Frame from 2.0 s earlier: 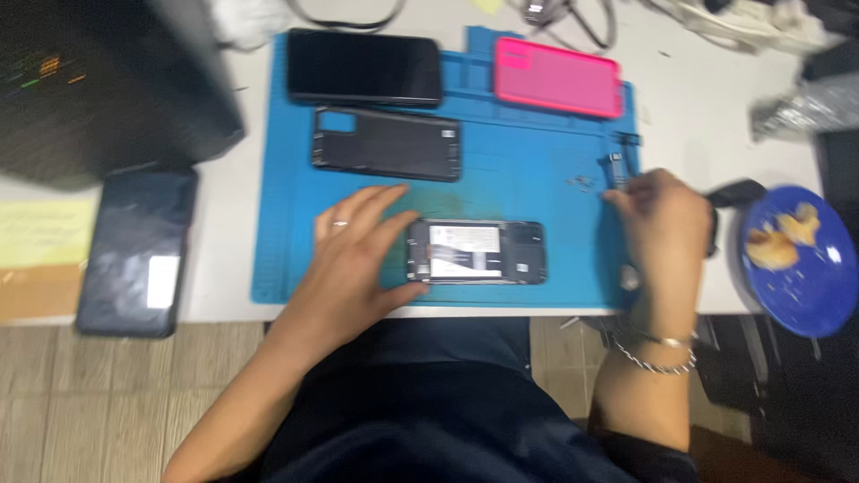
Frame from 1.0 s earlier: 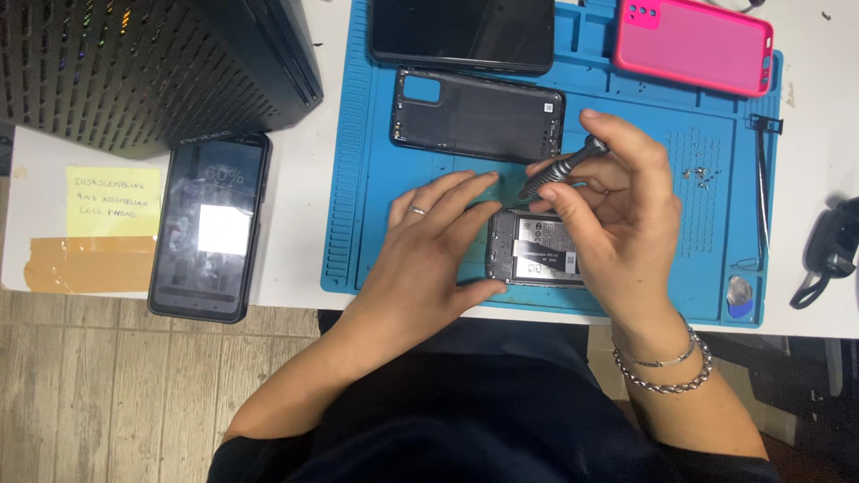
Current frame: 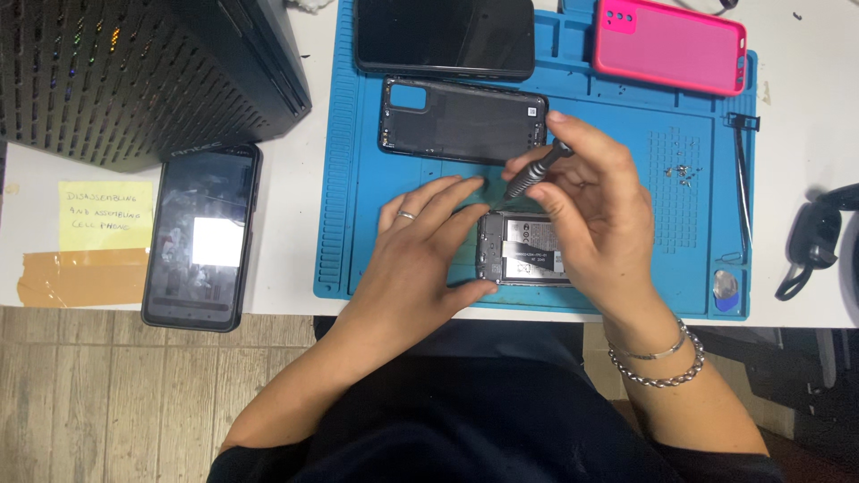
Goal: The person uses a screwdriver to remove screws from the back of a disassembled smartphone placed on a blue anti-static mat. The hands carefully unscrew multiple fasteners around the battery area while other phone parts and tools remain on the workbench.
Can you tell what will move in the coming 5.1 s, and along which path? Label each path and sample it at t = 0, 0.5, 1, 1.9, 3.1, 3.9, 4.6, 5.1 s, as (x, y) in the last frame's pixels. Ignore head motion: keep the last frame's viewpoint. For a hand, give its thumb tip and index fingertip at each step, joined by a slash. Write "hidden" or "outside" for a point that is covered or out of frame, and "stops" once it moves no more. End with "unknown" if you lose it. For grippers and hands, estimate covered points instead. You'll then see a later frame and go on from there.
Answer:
dark precision screwdriver: (532, 174) (526, 182) (525, 181) (526, 182) (531, 173) (533, 185) (529, 180) (522, 193)
left hand: (492, 294)/(484, 213) (494, 294)/(484, 213) (493, 294)/(485, 218) (494, 294)/(484, 216) (482, 287)/(498, 261) stops
right hand: (531, 186)/(553, 123) (538, 190)/(541, 130) (507, 199)/(540, 134) (525, 199)/(535, 138) (531, 188)/(549, 127) (532, 195)/(549, 147) (522, 194)/(539, 139) (526, 204)/(524, 157)

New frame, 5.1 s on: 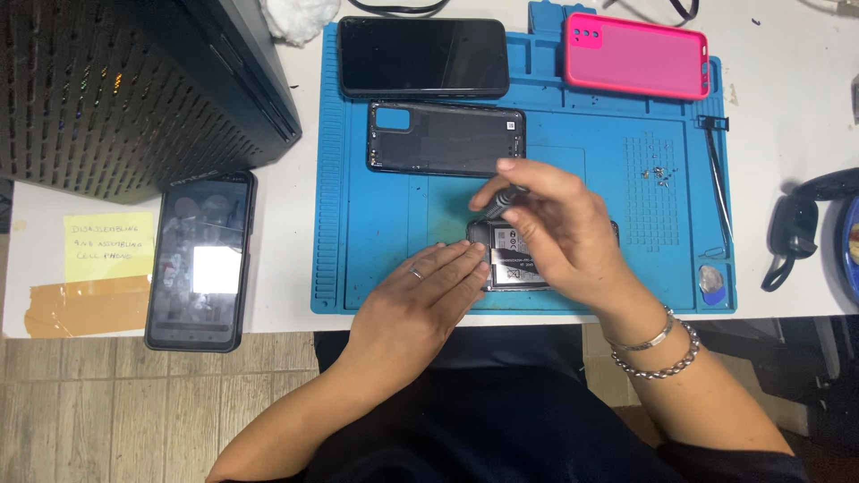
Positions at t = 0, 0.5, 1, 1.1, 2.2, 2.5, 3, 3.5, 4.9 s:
dark precision screwdriver: (503, 201) (527, 178) (525, 181) (525, 182) (520, 198) (522, 200) (529, 194) (523, 191) (543, 207)
right hand: (509, 212)/(502, 169) (523, 195)/(549, 131) (518, 197)/(538, 137) (517, 196)/(538, 138) (501, 216)/(535, 164) (517, 227)/(538, 165) (515, 209)/(550, 161) (521, 208)/(536, 156) (534, 225)/(574, 170)

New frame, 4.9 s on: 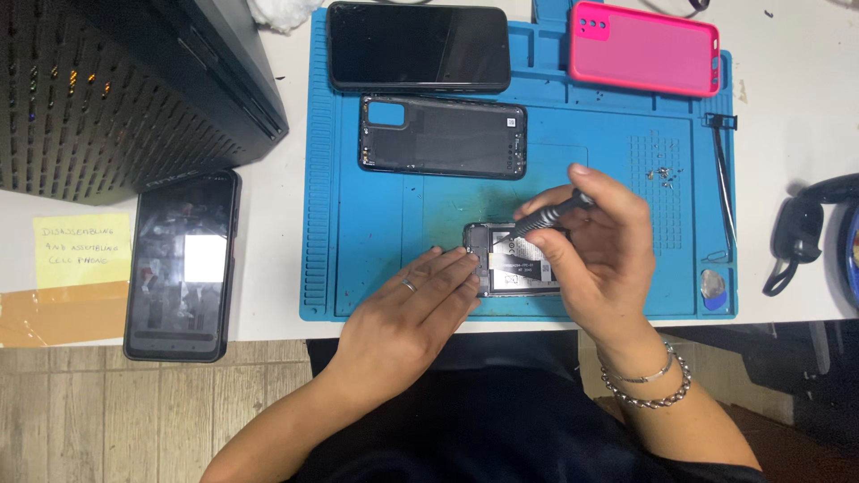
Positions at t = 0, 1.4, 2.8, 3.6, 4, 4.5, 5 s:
dark precision screwdriver: (542, 217) (517, 223) (514, 230) (522, 226) (526, 225) (537, 219) (533, 220)
right hand: (532, 235)/(576, 179) (518, 238)/(532, 188) (519, 241)/(522, 194) (546, 229)/(542, 184) (525, 240)/(547, 183) (525, 236)/(567, 178) (521, 236)/(559, 178)

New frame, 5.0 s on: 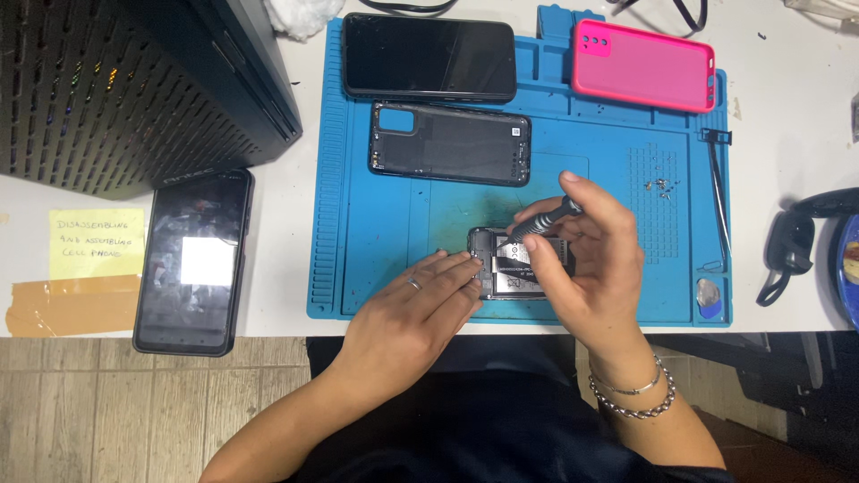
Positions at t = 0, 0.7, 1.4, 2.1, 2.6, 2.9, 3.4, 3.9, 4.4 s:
dark precision screwdriver: (540, 223) (547, 211) (490, 202) (596, 211) (632, 230) (618, 238) (535, 228) (524, 228) (514, 236)
left hand: (478, 300)/(475, 288) (478, 302)/(475, 292) (479, 311)/(471, 298) (454, 264)/(424, 215) (442, 261)/(433, 241) (465, 280)/(463, 255) (492, 298)/(471, 267) stops
right hand: (528, 239)/(565, 183) (533, 227)/(584, 168) (476, 216)/(522, 171) (575, 220)/(660, 179) (627, 233)/(703, 204) (601, 245)/(682, 209) (522, 244)/(573, 191) (516, 243)/(560, 192) (491, 252)/(532, 212)

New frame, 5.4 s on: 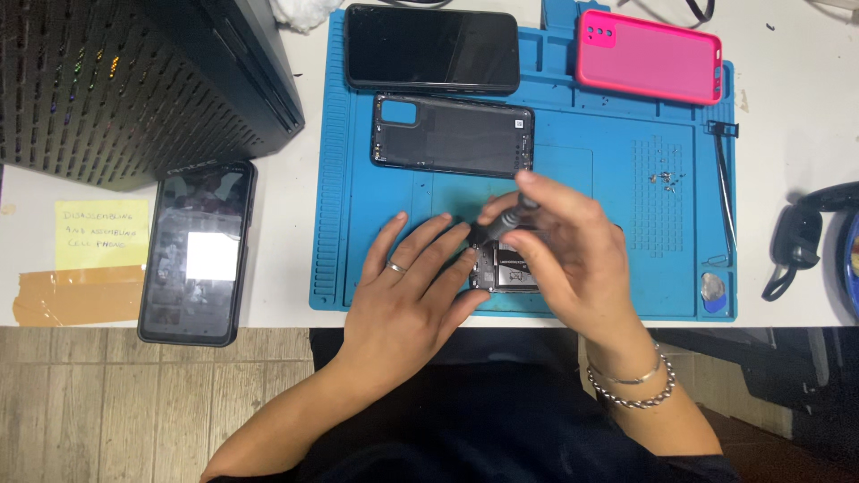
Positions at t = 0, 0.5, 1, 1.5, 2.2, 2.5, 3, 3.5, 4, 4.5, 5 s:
dark precision screwdriver: (507, 221) (506, 225) (511, 227) (513, 223) (532, 213) (526, 214) (519, 219) (505, 229) (512, 229) stops
left hand: (493, 290)/(471, 259) (492, 290)/(470, 256) (491, 288)/(470, 255) (492, 290)/(472, 256) (491, 291)/(469, 259) (491, 293)/(467, 261) (490, 291)/(467, 262) (489, 290)/(467, 263) (437, 255)/(438, 230) (429, 258)/(440, 226) (435, 267)/(452, 262)
right hand: (508, 238)/(522, 181) (487, 252)/(527, 184) (513, 238)/(526, 195) (528, 235)/(531, 187) (524, 234)/(571, 172) (517, 231)/(554, 172) (517, 234)/(545, 181) (490, 246)/(519, 190) (528, 234)/(534, 192) (521, 239)/(538, 192) (499, 240)/(530, 186)

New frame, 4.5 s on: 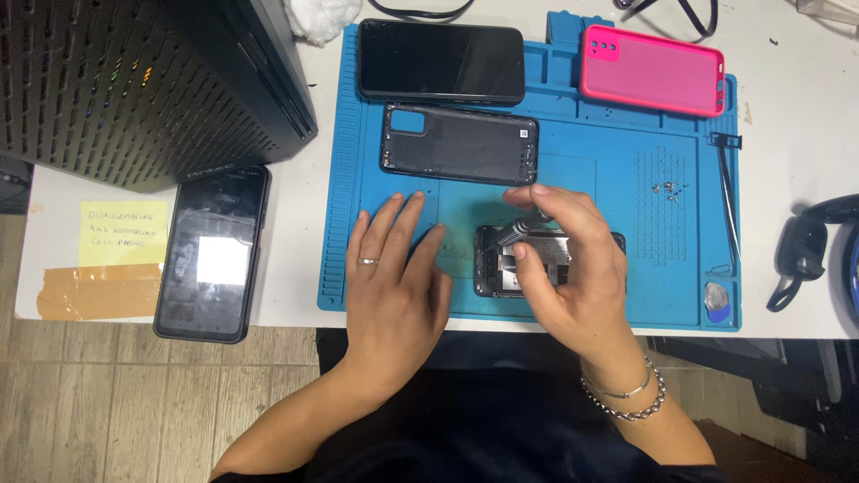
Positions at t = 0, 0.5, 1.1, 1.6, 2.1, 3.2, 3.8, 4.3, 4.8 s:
left hand: (432, 262)/(443, 231) (438, 270)/(454, 265) (436, 271)/(456, 266) (445, 276)/(462, 263) (496, 296)/(472, 255) stops
right hand: (521, 243)/(536, 198) (499, 244)/(529, 192) (511, 240)/(543, 188) (515, 242)/(540, 196) (519, 247)/(533, 200) (509, 237)/(542, 189) stops

